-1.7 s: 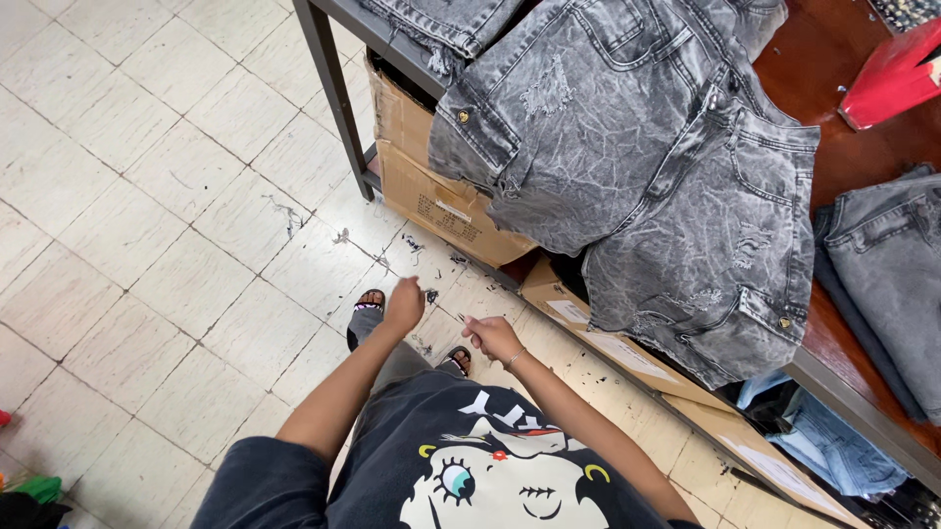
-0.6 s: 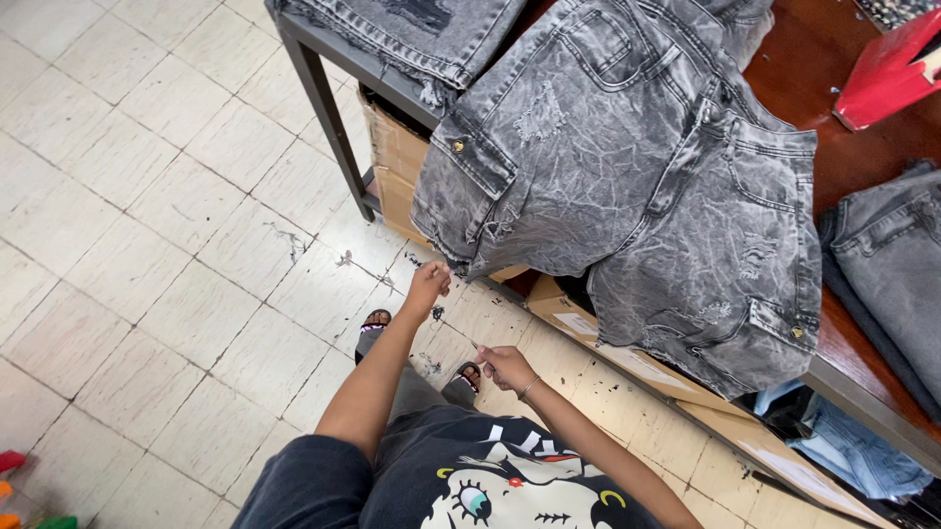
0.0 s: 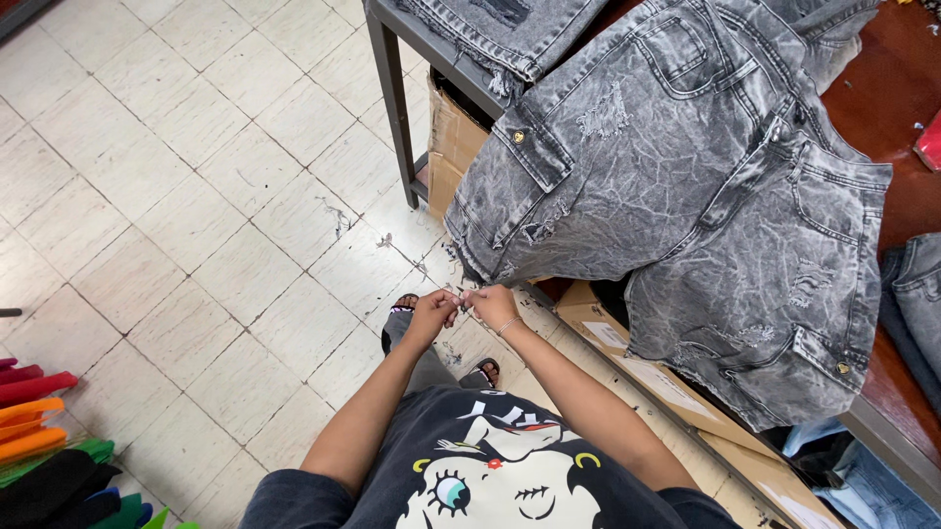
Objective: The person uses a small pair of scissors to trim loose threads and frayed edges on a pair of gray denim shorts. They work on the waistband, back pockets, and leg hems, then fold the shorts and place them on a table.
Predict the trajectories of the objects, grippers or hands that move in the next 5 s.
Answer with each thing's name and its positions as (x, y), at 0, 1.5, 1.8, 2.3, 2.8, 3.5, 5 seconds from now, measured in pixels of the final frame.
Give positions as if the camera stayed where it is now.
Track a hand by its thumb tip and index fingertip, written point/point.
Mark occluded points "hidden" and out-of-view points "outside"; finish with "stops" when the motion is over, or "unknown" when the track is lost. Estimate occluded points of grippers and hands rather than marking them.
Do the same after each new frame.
gray acid-wash denim cargo shorts: (684, 198) (676, 198) (674, 204) (663, 206) (658, 206) (661, 190) (680, 206)
small blue thread scissors: (463, 300) (622, 399) (611, 432) (604, 411) (604, 408) (612, 430) (633, 468)
left hand: (469, 296)/(471, 300) (624, 385)/(627, 385) (621, 407)/(615, 415) (599, 415)/(602, 418) (601, 411)/(601, 412) (617, 379)/(595, 342) (651, 441)/(647, 447)
right hand: (457, 295)/(459, 309) (601, 382)/(607, 380) (586, 416)/(589, 419) (594, 401)/(586, 405) (593, 401)/(586, 406) (599, 416)/(590, 427) (619, 442)/(616, 445)

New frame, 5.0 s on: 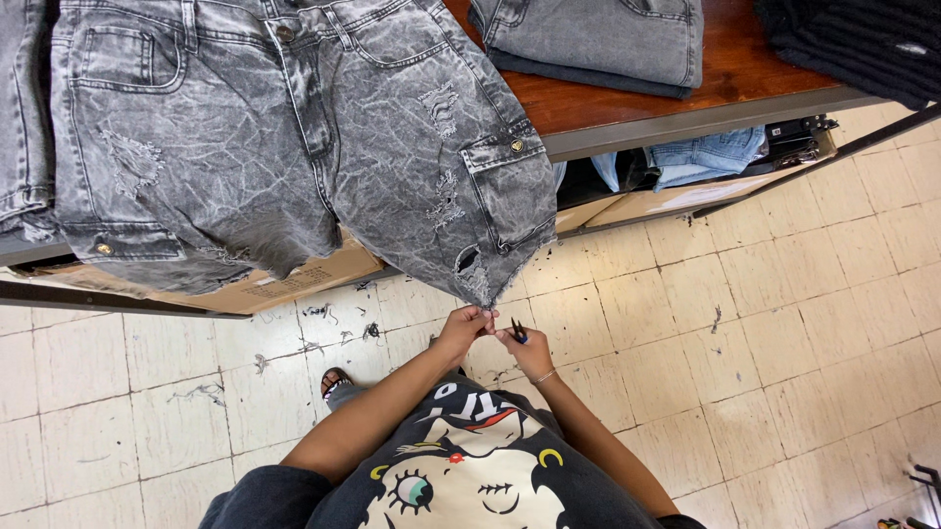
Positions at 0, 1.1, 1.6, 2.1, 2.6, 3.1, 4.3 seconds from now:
small blue thread scissors: (518, 332) (499, 311) (500, 302) (512, 321) (506, 304) (491, 302) (467, 316)
left hand: (501, 306)/(501, 315) (450, 328)/(430, 307) (460, 278)/(456, 268) (467, 238)/(468, 241) (472, 258)/(464, 258) (480, 298)/(472, 290) (466, 323)/(454, 302)
right hand: (492, 328)/(494, 331) (486, 322)/(485, 322) (483, 311)/(484, 308) (497, 328)/(494, 324) (491, 310)/(488, 309) (482, 307)/(484, 314) (453, 326)/(457, 335)

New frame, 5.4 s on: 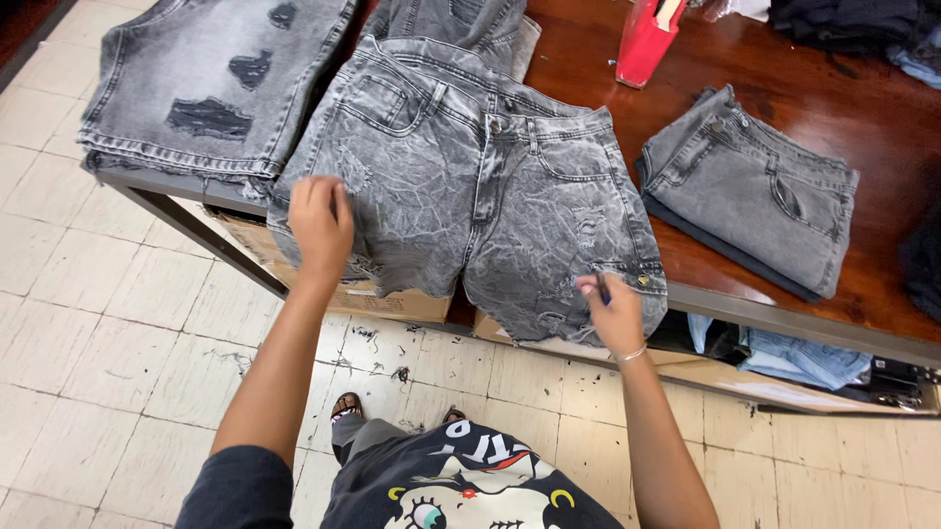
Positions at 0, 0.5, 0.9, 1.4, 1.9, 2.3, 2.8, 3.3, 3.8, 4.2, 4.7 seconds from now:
gray acid-wash denim cargo shorts: (478, 206) (475, 205) (478, 195) (528, 238) (478, 344) (454, 370) (496, 342) (503, 361) (493, 401) (498, 409) (510, 415)
small blue thread scissors: (601, 288) (640, 225) (677, 166) (775, 292) (662, 355) (538, 333) (562, 329) (619, 309) (548, 358) hidden hidden
left hand: (339, 185)/(346, 189) (350, 90)/(332, 80) (306, 101)/(305, 94) (280, 199)/(280, 186) (376, 251)/(349, 284) (459, 290)/(426, 315) (489, 353)/(483, 326) (469, 327)/(463, 323) (496, 348)/(488, 325) (500, 361)/(499, 339) (506, 360)/(507, 339)
right hand: (585, 291)/(576, 286) (592, 173)/(614, 165) (656, 159)/(668, 163) (751, 270)/(755, 270) (644, 320)/(663, 308) (490, 333)/(504, 341) (526, 306)/(530, 321) (577, 289)/(585, 309) (530, 361)/(528, 335) (532, 375)/(532, 365) (544, 378)/(544, 369)

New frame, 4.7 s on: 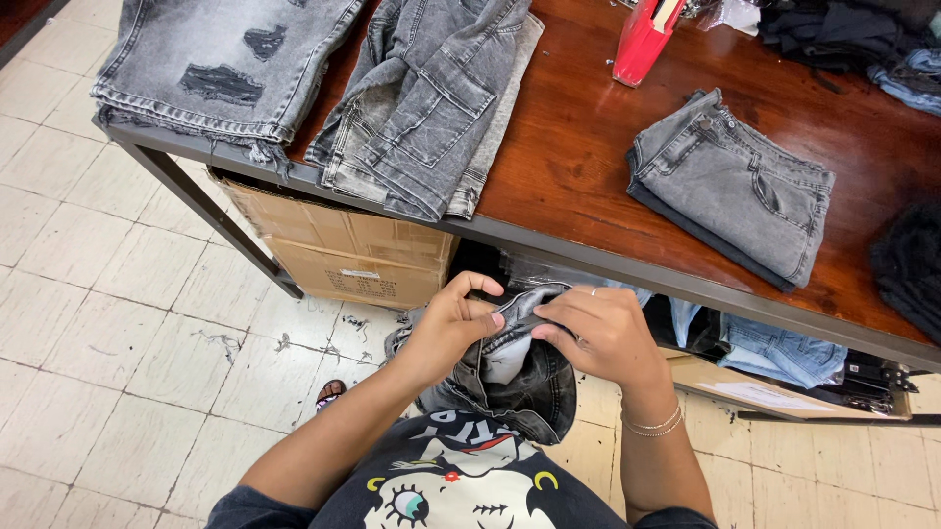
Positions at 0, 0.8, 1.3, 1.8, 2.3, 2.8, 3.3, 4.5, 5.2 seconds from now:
gray acid-wash denim cargo shorts: (503, 367) (497, 360) (505, 358) (505, 371) (504, 360) (489, 342) (502, 346) (491, 335) (501, 341)
small blue thread scissors: hidden (538, 341) (597, 344) (552, 336) (595, 309) (560, 317) (575, 311) (579, 290) (569, 300)
left hand: (500, 323)/(502, 304) (493, 319)/(490, 295) (499, 323)/(497, 299) (503, 331)/(506, 303) (486, 322)/(488, 290) (439, 291)/(447, 272) (496, 323)/(493, 323) (378, 256)/(389, 254) (507, 310)/(497, 311)
right hand: (537, 327)/(537, 322) (540, 330)/(529, 330) (587, 378)/(586, 332) (537, 342)/(538, 329) (570, 319)/(574, 281) (537, 331)/(540, 331) (540, 323)/(542, 326) (545, 300)/(545, 304) (536, 307)/(537, 309)

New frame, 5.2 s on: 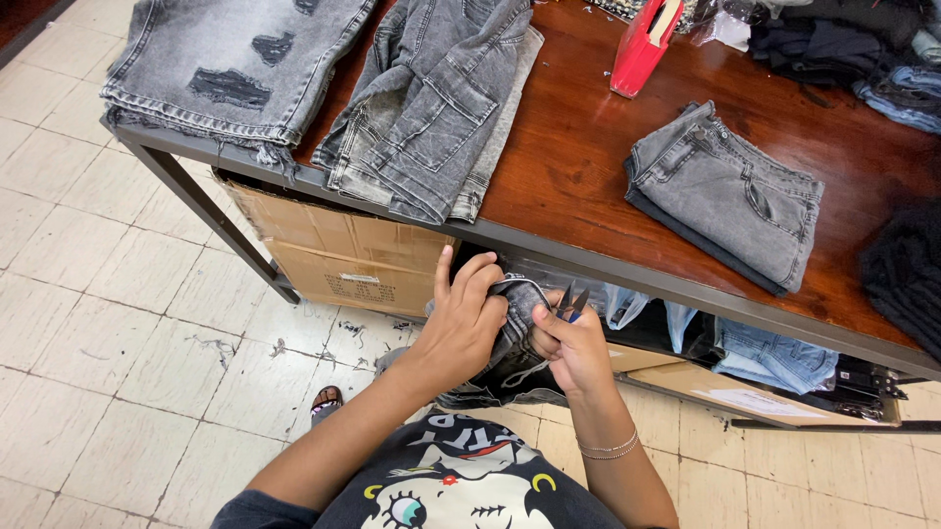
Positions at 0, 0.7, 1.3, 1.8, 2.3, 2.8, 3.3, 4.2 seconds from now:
gray acid-wash denim cargo shorts: (503, 345) (478, 361) (483, 351) (487, 354) (490, 355) (489, 353) (481, 338) (389, 274)
small blue thread scissors: (569, 306) (555, 301) (521, 337) (521, 334) (523, 337) (585, 348) (576, 351) (592, 289)
left hand: (510, 315)/(500, 316) (490, 327)/(495, 301) (480, 311)/(478, 292) (483, 313)/(480, 295) (489, 315)/(486, 296) (476, 316)/(474, 296) (449, 294)/(446, 274) (144, 208)/(167, 174)
right hand: (536, 313)/(538, 315) (525, 310)/(523, 302) (522, 348)/(517, 322) (526, 341)/(518, 322) (529, 350)/(519, 322) (552, 324)/(549, 335) (536, 344)/(551, 364) (577, 283)/(572, 290)

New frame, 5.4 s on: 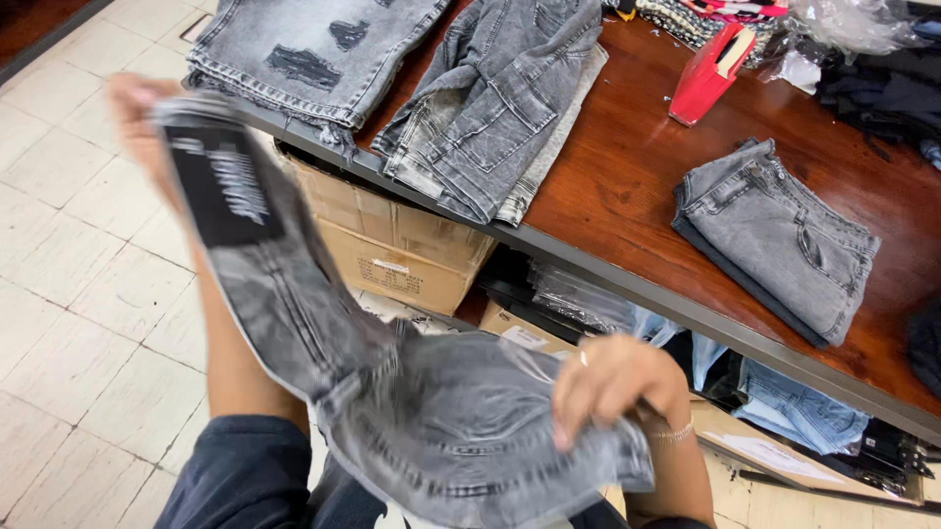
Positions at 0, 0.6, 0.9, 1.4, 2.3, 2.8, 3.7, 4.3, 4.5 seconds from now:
gray acid-wash denim cargo shorts: (397, 375) (474, 280) (508, 273) (489, 277) (656, 287) (613, 267) (565, 198) (497, 168) (531, 127)
small blue thread scissors: hidden (589, 252) (656, 255) (660, 269) (890, 321) (847, 296) (745, 184) (690, 123) (747, 95)
left hand: (173, 99)/(158, 109) (360, 304)/(404, 277) (402, 259)/(395, 251) (381, 242)/(393, 233) (492, 330)/(510, 341) (420, 235)/(403, 237) (334, 198)/(327, 175) (386, 97)/(375, 85) (372, 131)/(355, 126)
right hand: (621, 421)/(592, 428) (553, 249)/(558, 243) (590, 253)/(606, 238) (590, 279)/(611, 249) (804, 323)/(860, 269) (788, 275)/(853, 276) (780, 148)/(828, 122) (656, 102)/(675, 103) (704, 72)/(742, 55)

